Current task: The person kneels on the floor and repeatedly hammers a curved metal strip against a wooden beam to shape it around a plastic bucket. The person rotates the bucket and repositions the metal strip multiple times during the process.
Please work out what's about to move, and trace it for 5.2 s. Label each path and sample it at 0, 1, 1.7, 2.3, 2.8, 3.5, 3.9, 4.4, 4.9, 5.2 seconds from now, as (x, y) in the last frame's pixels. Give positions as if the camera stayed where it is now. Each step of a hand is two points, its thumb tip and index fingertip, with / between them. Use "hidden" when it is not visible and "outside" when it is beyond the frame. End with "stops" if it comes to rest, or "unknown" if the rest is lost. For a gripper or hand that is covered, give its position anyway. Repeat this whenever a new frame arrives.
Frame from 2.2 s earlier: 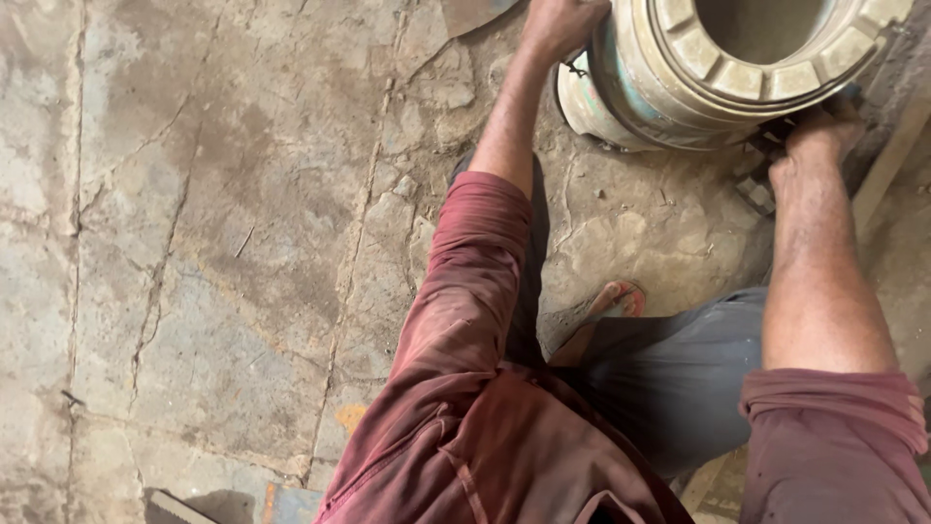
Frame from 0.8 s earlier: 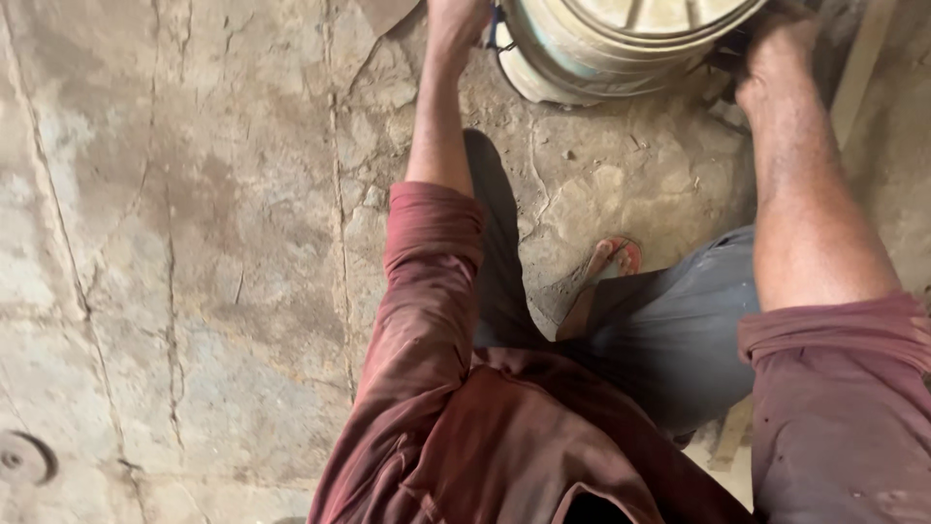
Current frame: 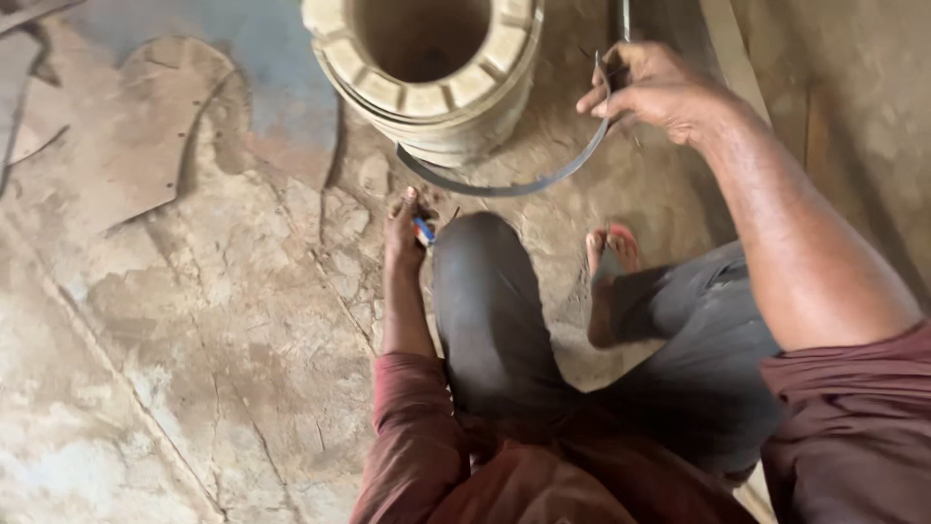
curved metal strip: (516, 189) (617, 95) (737, 54) (726, 78) (741, 69) (725, 71) (633, 170) (645, 172) (620, 161) (641, 60)
steel-handled hammer: (626, 29) (626, 29) (665, 158) (858, 86) (818, 78) (777, 89) (748, 228) (706, 252) (676, 257) (670, 268)
left hand: (417, 192)/(420, 198) (633, 88)/(639, 72) (712, 50)/(713, 21) (707, 65)/(706, 64) (719, 63)/(716, 57) (713, 73)/(709, 61) (606, 104)/(601, 117) (651, 198)/(654, 179) (621, 165)/(614, 144) (650, 79)/(638, 81)
right hand: (601, 102)/(599, 79) (643, 151)/(643, 98) (639, 183)/(629, 166) (838, 114)/(829, 107) (805, 93)/(807, 90) (770, 110)/(770, 116) (727, 245)/(713, 253) (694, 273)/(679, 293) (666, 273)/(650, 292) (657, 280)/(642, 295)

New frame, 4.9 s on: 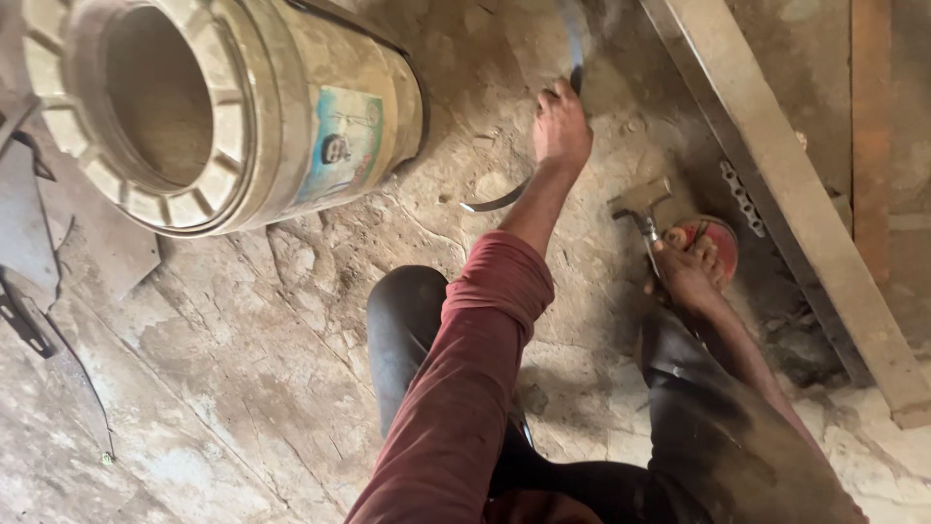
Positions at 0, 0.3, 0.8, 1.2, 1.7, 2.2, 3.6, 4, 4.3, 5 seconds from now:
curved metal strip: (567, 109) (489, 20) (665, 26) (649, 5) outside (639, 10) (423, 110) (438, 106) (425, 112) (426, 56)
steel-handled hammer: (653, 240) (650, 252) (722, 244) (892, 99) (760, 42) (738, 96) (721, 121) stops
cream plastic bucket: (215, 109) (215, 109) (215, 109) (215, 109) (215, 109) (215, 109) (359, 63) (390, 68) (387, 86) (327, 100)
left hand: (569, 116)/(553, 87) (508, 51)/(503, 47) outside/(617, 11) outside/(619, 6) outside outside (320, 144)/(299, 132) (330, 132)/(321, 118) (333, 113)/(317, 99) (303, 200)/(300, 189)
right hand: (657, 248)/(650, 263) (649, 254)/(643, 265) (713, 246)/(706, 244) (868, 122)/(926, 71) (738, 54)/(775, 8) (722, 119)/(751, 46) outside outside outside (417, 59)/(417, 7)

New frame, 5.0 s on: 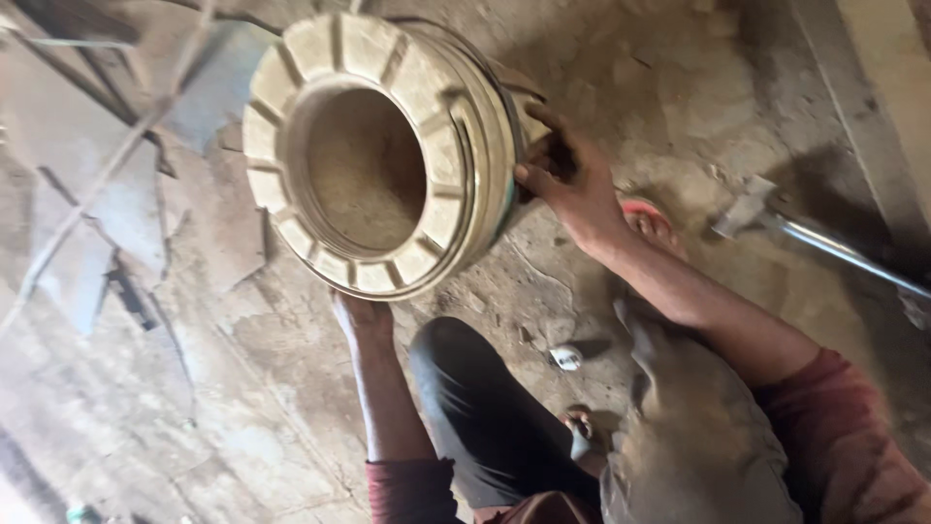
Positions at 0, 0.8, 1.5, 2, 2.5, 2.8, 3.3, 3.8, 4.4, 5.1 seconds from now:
curved metal strip: (515, 146) (525, 148) (484, 230) (552, 168) (554, 161) (533, 181) (542, 197) (528, 201) (528, 204) (531, 192)
cream plastic bucket: (390, 157) (394, 172) (498, 195) (515, 172) (555, 161) (528, 170) (411, 197) (389, 197) stops
left hand: (352, 262)/(347, 244) (346, 267)/(340, 259) (409, 231)/(418, 212) (452, 167)/(459, 153) (492, 160)/(504, 165) (452, 169)/(470, 171) (363, 287)/(356, 265) (359, 293)/(345, 279) stops
right hand: (521, 170)/(527, 113) (523, 166)/(521, 122) (607, 134)/(601, 102) (714, 99)/(695, 65) (676, 91)/(639, 62) (681, 93)/(652, 65) (548, 145)/(539, 143) (523, 185)/(522, 123) (508, 168)/(502, 124) (519, 156)/(505, 116)

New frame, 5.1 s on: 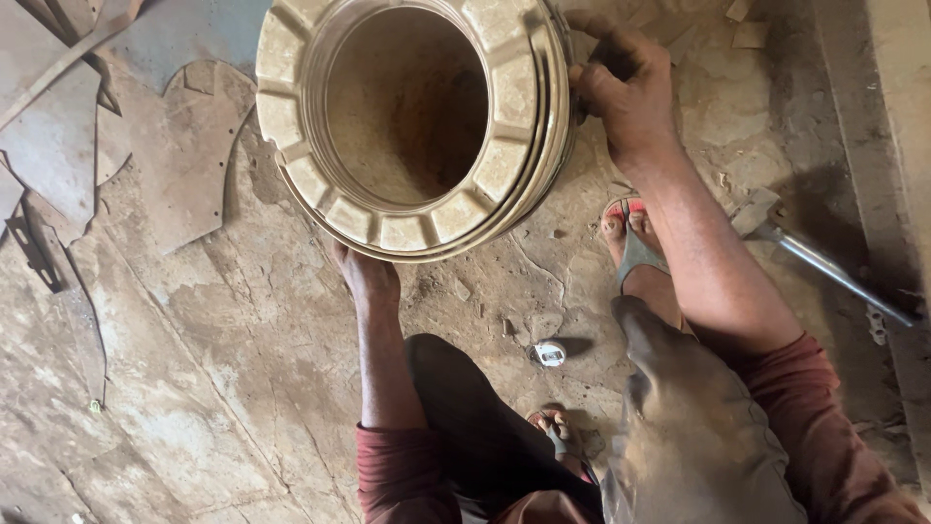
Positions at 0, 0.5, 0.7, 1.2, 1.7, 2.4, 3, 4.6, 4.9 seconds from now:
curved metal strip: (570, 124) (559, 147) (559, 141) (564, 152) (567, 127) (541, 143) (575, 91) (491, 156) (517, 157)
cream plastic bucket: (415, 119) (451, 112) (464, 106) (467, 104) (455, 97) (532, 137) (507, 108) (474, 178) (494, 173)
right hand: (576, 72)/(569, 25) (584, 77)/(579, 39) (581, 86)/(595, 48) (589, 82)/(637, 63) (592, 59)/(589, 54) (615, 38)/(597, 26) (591, 58)/(550, 24) (482, 139)/(509, 59) (488, 152)/(496, 78)

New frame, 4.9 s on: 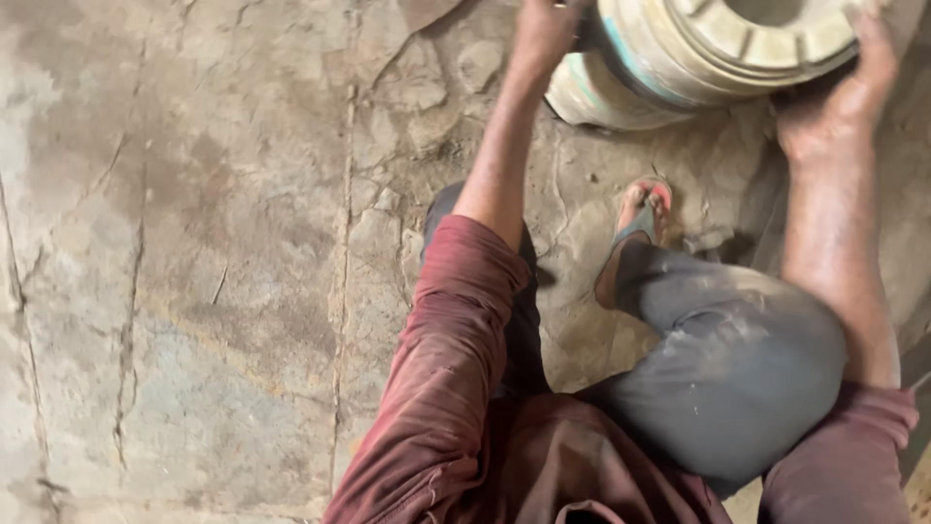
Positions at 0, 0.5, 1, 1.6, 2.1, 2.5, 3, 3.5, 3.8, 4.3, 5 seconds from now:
curved metal strip: (626, 80) (673, 70) (676, 54) (625, 42) (632, 72) (639, 100) stops
cream plastic bucket: (713, 55) (763, 26) (779, 14) (713, 49) (715, 14) (809, 6) (791, 30) (782, 37) (793, 24) (772, 45) (772, 45)
left hand: outside outside outside outside (743, 64)/(772, 2) (769, 109)/(791, 33) (763, 131)/(766, 67) (752, 131)/(770, 65) (757, 123)/(776, 56) (786, 337)/(812, 314) outside
right hand: (876, 7)/outside outside/(913, 7) outside/(828, 254) (870, 312)/(815, 301) (787, 295)/(779, 282) (774, 252)/(804, 249) (741, 257)/(749, 256) (782, 244)/(782, 241) (853, 174)/(856, 158) (778, 153)/(779, 143) (761, 126)/(762, 125)

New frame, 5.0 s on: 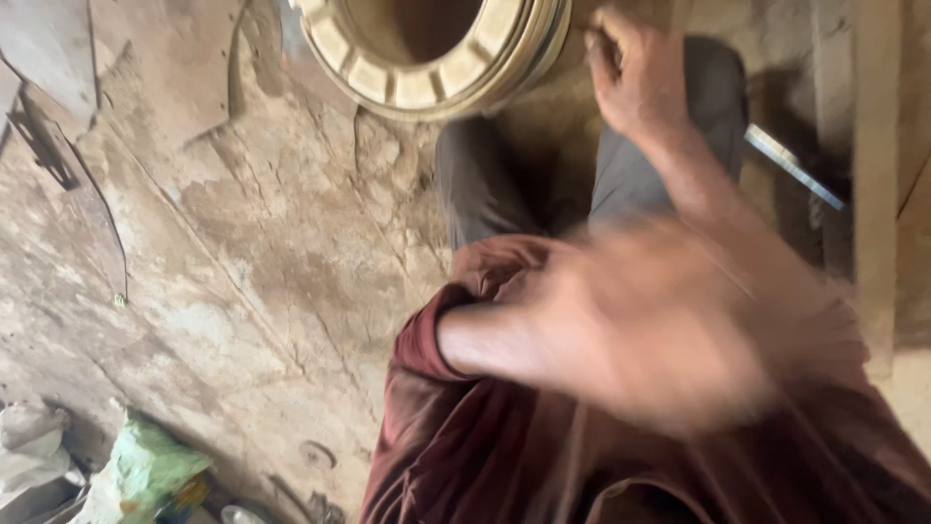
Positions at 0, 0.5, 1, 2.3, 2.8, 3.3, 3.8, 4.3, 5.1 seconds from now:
curved metal strip: (550, 51) (573, 66) (573, 58) (585, 83) (601, 96) (570, 115) (577, 96) (575, 103) (601, 87)
cream plastic bucket: (433, 47) outside outside (534, 47) (564, 41) (522, 54) (499, 14) (503, 20) (533, 16)
left hand: (721, 334)/(728, 284) (565, 77)/(519, 31) (567, 69)/(520, 23) (469, 74)/(440, 53) (484, 66)/(457, 48) (408, 104)/(382, 95) (412, 100)/(427, 94) (415, 108)/(430, 97) (567, 126)/(523, 85)
right hand: (597, 43)/(599, 41) (624, 4)/outside outside outside outside (664, 30)/(646, 27) (640, 54)/(636, 38) (645, 48)/(640, 39) (650, 44)/(649, 28)

